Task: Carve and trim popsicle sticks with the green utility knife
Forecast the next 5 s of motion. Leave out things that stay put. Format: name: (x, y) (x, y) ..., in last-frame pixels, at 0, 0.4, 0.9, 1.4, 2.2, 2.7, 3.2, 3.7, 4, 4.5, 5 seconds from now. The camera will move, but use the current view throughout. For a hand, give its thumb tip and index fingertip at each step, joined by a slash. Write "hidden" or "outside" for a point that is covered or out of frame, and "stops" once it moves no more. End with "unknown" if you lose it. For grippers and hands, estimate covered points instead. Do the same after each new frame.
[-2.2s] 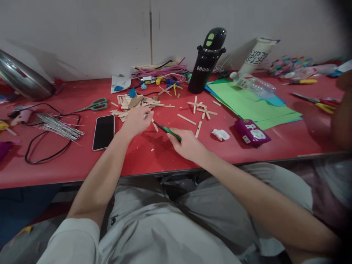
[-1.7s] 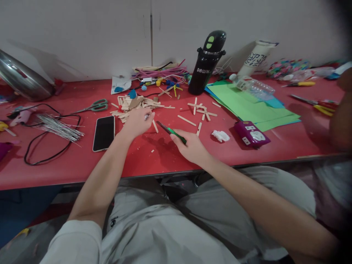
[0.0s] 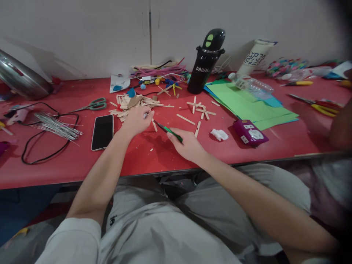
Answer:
right hand: (168, 134)/(164, 135) (168, 134)/(167, 140) (168, 135)/(168, 141) (168, 136)/(166, 140) (168, 134)/(165, 137) (167, 134)/(167, 140) (168, 136)/(167, 141) (169, 136)/(167, 141) (169, 135)/(164, 136) stops

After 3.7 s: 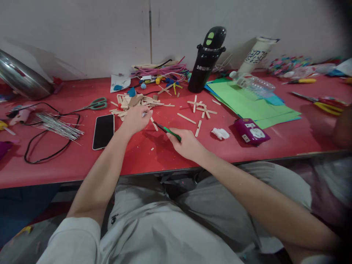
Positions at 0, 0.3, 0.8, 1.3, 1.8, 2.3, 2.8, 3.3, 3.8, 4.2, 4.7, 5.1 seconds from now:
right hand: (169, 135)/(168, 141) (169, 134)/(165, 135) (169, 134)/(164, 134) (169, 133)/(164, 134) (168, 133)/(166, 139) (168, 134)/(168, 141) (168, 134)/(167, 141) (172, 131)/(174, 139) (170, 133)/(167, 138) (170, 132)/(166, 137) (169, 133)/(166, 139) (169, 133)/(172, 141)

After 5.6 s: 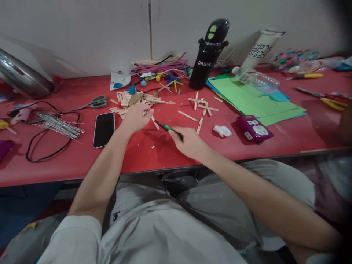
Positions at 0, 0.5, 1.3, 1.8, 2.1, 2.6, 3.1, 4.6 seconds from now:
green utility knife: (175, 132) (182, 126) (188, 119) (199, 123) (199, 127) (192, 128) (190, 128) (189, 131)
wooden popsicle stick: (155, 123) (155, 121) (158, 128) (157, 128) (159, 130) (162, 135) stops
left hand: (152, 110)/(145, 117) (152, 110)/(145, 116) (157, 117)/(149, 123) (157, 117)/(149, 124) (159, 118)/(153, 123) (163, 125)/(157, 129) stops
right hand: (170, 132)/(172, 140) (179, 128)/(175, 123) (196, 132)/(183, 107) (186, 118)/(187, 127) (182, 129)/(182, 130) (174, 123)/(172, 124) (173, 125)/(172, 126) (172, 127)/(171, 129)

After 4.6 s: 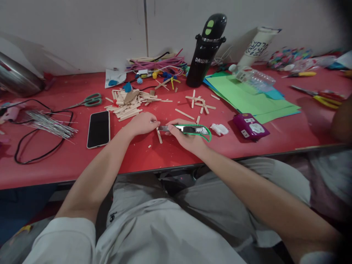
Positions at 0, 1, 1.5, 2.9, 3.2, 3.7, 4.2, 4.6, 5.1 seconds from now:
green utility knife: (186, 130) (191, 128) (186, 128) (194, 121) (194, 120) (197, 121) (197, 123) (186, 128) (185, 129)
right hand: (169, 126)/(168, 128) (172, 123)/(170, 127) (169, 123)/(168, 125) (182, 112)/(176, 115) (182, 110)/(175, 112) (184, 113)/(175, 117) (182, 115)/(173, 122) (169, 124)/(166, 126) (168, 123)/(166, 126)

